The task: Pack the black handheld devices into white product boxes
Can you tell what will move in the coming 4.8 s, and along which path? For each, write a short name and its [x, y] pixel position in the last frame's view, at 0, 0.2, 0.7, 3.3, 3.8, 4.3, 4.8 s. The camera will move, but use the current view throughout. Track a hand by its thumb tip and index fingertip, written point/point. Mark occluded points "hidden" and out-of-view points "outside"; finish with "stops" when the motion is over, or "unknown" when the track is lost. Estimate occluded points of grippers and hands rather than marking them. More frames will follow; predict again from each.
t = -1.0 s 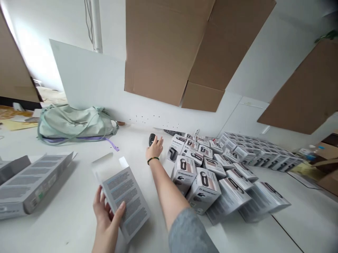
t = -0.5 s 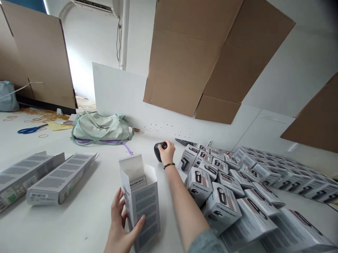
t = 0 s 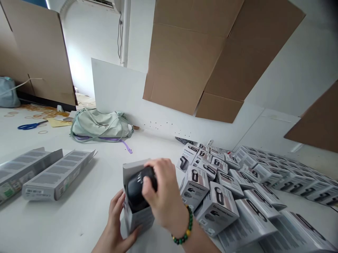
white product box: [139, 204] [137, 203] [142, 212] [316, 207] hidden hidden hidden
black handheld device: [140, 187] [139, 197] hidden hidden hidden hidden hidden
white product box: [61, 175] [61, 175] [61, 175] [154, 223] [150, 232] [148, 235] [155, 222]
left hand: [134, 218]/[123, 192] [135, 209]/[127, 188] [131, 216]/[129, 196] [126, 204]/[123, 186] [143, 186]/[148, 185] [144, 181]/[145, 169] [149, 227]/[147, 192]
right hand: [148, 176]/[145, 170] [141, 193]/[139, 185] [138, 220]/[134, 196] [163, 235]/[161, 195] outside/[154, 217] outside/[152, 217] outside/[165, 195]

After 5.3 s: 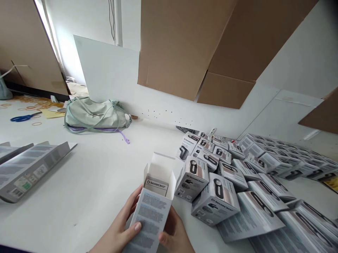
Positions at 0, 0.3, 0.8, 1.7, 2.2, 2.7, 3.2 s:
white product box: [152, 211] [152, 213] [150, 216] [125, 191] [116, 199] [122, 200] [132, 206]
black handheld device: hidden hidden hidden [167, 138] [163, 139] [168, 147] [130, 209]
left hand: [140, 216]/[145, 185] [141, 212]/[145, 185] [142, 211]/[146, 185] [120, 191]/[102, 176] [111, 206]/[97, 178] [111, 214]/[102, 187] [130, 215]/[130, 199]
right hand: [163, 240]/[153, 198] [167, 230]/[154, 196] [167, 227]/[156, 197] [159, 169]/[161, 161] [159, 141]/[164, 137] [192, 145]/[180, 126] [150, 188]/[139, 172]

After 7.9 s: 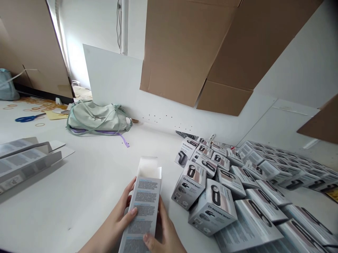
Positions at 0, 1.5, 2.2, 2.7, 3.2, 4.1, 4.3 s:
white product box: [143, 211] [141, 215] [141, 216] [142, 217] [142, 216] [141, 218] [142, 219]
right hand: [145, 238]/[152, 192] [144, 237]/[155, 192] [143, 238]/[154, 194] [165, 221]/[168, 228] [165, 224]/[167, 234] [164, 225]/[165, 235] [164, 225]/[164, 232]

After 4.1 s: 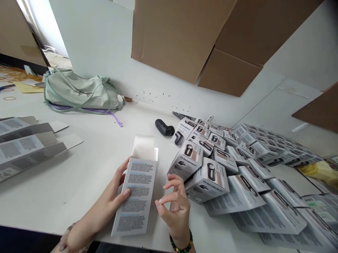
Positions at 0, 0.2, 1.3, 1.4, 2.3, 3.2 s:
white product box: [136, 193] [137, 192] [110, 174] [100, 178] [102, 180] [121, 211]
black handheld device: [164, 128] [164, 128] [164, 128] [163, 128] [174, 98] hidden
left hand: [130, 183]/[131, 158] [130, 184]/[132, 159] [119, 174]/[98, 154] [116, 173]/[91, 154] [121, 178]/[106, 157] [132, 196]/[134, 188]
right hand: [159, 198]/[159, 206] [159, 198]/[159, 205] [154, 147]/[155, 135] [151, 134]/[154, 122] [184, 96]/[187, 92] [144, 178]/[151, 141]

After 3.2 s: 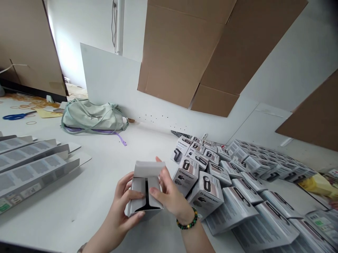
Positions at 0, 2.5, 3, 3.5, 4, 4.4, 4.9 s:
white product box: [146, 195] outside outside outside outside hidden hidden
white product box: [36, 183] [122, 177] [135, 210] [136, 216] [130, 203] [121, 203] [114, 197]
black handheld device: hidden hidden [166, 142] [166, 142] [166, 142] [166, 146] [139, 147]
left hand: [141, 206]/[142, 199] [139, 186]/[114, 161] [128, 168]/[131, 163] [134, 170]/[132, 179] [126, 184]/[114, 163] [109, 191]/[101, 173] [95, 187]/[81, 168]
right hand: [153, 187]/[156, 157] [175, 237]/[184, 200] [146, 250]/[148, 193] [145, 237]/[144, 194] [136, 197]/[144, 170] [149, 137]/[154, 132] [138, 151]/[142, 145]

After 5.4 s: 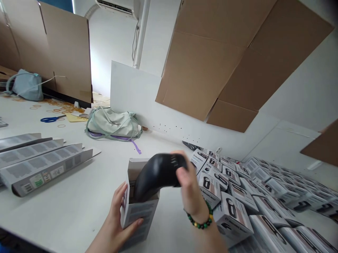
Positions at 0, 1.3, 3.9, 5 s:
white product box: [140, 209] [155, 218] hidden hidden
white product box: [49, 171] [49, 171] [137, 177] [170, 220]
left hand: [135, 211]/[124, 184] [146, 223]/[151, 206] [132, 179]/[124, 158] [157, 173]/[161, 174]
right hand: [173, 166]/[167, 162] [164, 218]/[155, 214] outside/[162, 210] [180, 242]/[166, 208]

